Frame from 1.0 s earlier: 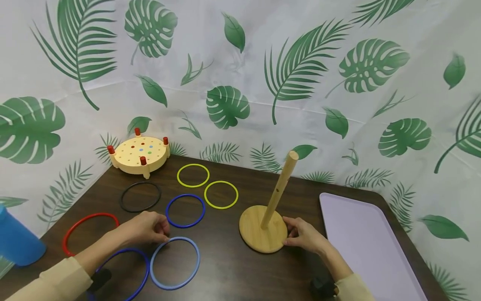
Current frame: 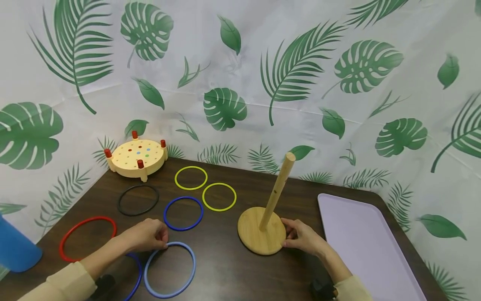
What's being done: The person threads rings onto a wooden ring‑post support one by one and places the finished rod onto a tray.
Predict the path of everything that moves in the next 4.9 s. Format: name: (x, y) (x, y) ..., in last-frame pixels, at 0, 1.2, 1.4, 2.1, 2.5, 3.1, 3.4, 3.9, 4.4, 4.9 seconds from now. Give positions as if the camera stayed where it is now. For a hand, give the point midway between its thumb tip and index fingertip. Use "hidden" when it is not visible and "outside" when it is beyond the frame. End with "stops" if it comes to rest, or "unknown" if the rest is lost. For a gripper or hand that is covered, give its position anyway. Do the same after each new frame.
light blue ring: (170, 270) (245, 188) (265, 176) (273, 186) (258, 212) (262, 225) (264, 226) stops
left hand: (168, 247) (225, 175) (242, 167) (254, 180) (244, 204) (249, 216) (251, 216) (250, 216) (230, 224) (181, 237)

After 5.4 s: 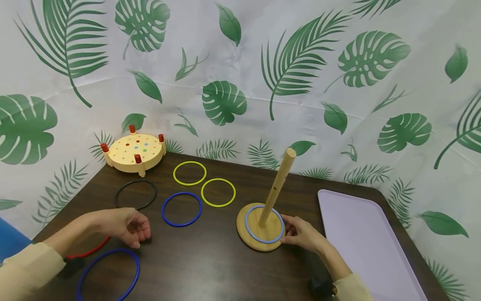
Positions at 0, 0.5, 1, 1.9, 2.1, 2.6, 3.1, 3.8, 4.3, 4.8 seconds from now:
dark blue ring: (109, 277) (109, 277) (114, 279) (138, 273) (152, 264) (205, 214) (255, 174) (285, 172) (268, 210) (267, 222)
left hand: (144, 243) (133, 251) (130, 254) (142, 248) (152, 239) (191, 198) (234, 165) (263, 167) (252, 202) (254, 211)

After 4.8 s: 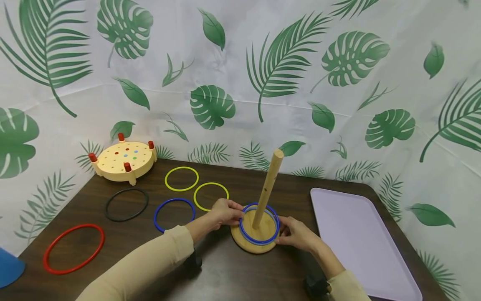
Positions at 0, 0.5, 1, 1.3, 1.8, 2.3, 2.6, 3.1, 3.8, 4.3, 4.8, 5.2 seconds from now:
red ring: (74, 248) (74, 248) (74, 248) (74, 248) (74, 248) (74, 248) (74, 248) (74, 248) (74, 248) (80, 248) (98, 241) (113, 236)
left hand: (246, 213) (246, 214) (246, 215) (246, 215) (235, 211) (192, 204) (159, 202) (119, 206) (95, 219) (90, 225) unknown

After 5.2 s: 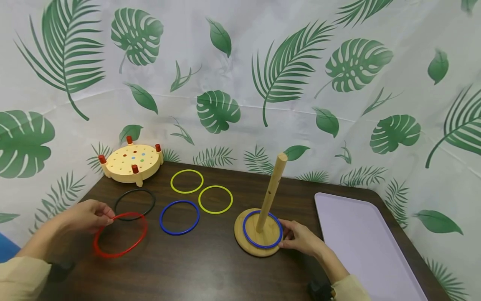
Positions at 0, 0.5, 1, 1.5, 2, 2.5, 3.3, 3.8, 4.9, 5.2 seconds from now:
red ring: (120, 235) (165, 210) (217, 181) (259, 173) (274, 177) (266, 214) (264, 228) stops
left hand: (115, 221) (157, 197) (204, 169) (242, 161) (257, 167) (253, 204) (253, 214) (254, 215) (232, 209) (214, 203)

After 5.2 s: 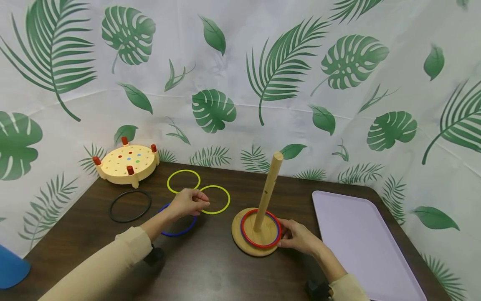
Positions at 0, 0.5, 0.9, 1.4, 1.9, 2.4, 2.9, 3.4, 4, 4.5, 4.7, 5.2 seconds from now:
dark blue ring: (177, 218) (177, 218) (177, 218) (177, 218) (177, 219) (178, 220) (177, 222) (188, 207) (215, 193) (236, 181) (246, 177) (271, 176)
left hand: (210, 204) (182, 201) (174, 201) (170, 204) (169, 209) (168, 210) (167, 210) (179, 198) (203, 184) (222, 170) (231, 167) (252, 163)

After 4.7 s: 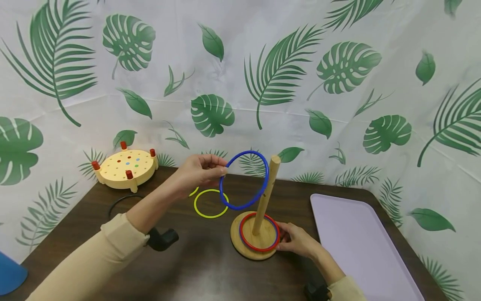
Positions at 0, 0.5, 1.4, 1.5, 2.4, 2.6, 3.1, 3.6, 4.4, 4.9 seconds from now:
dark blue ring: (244, 180) (269, 178) (266, 211) (265, 215) (262, 228) stops
left hand: (229, 170) (250, 166) (252, 199) (251, 204) (250, 215) (249, 216) (249, 217) (248, 215) (211, 203) (169, 197)

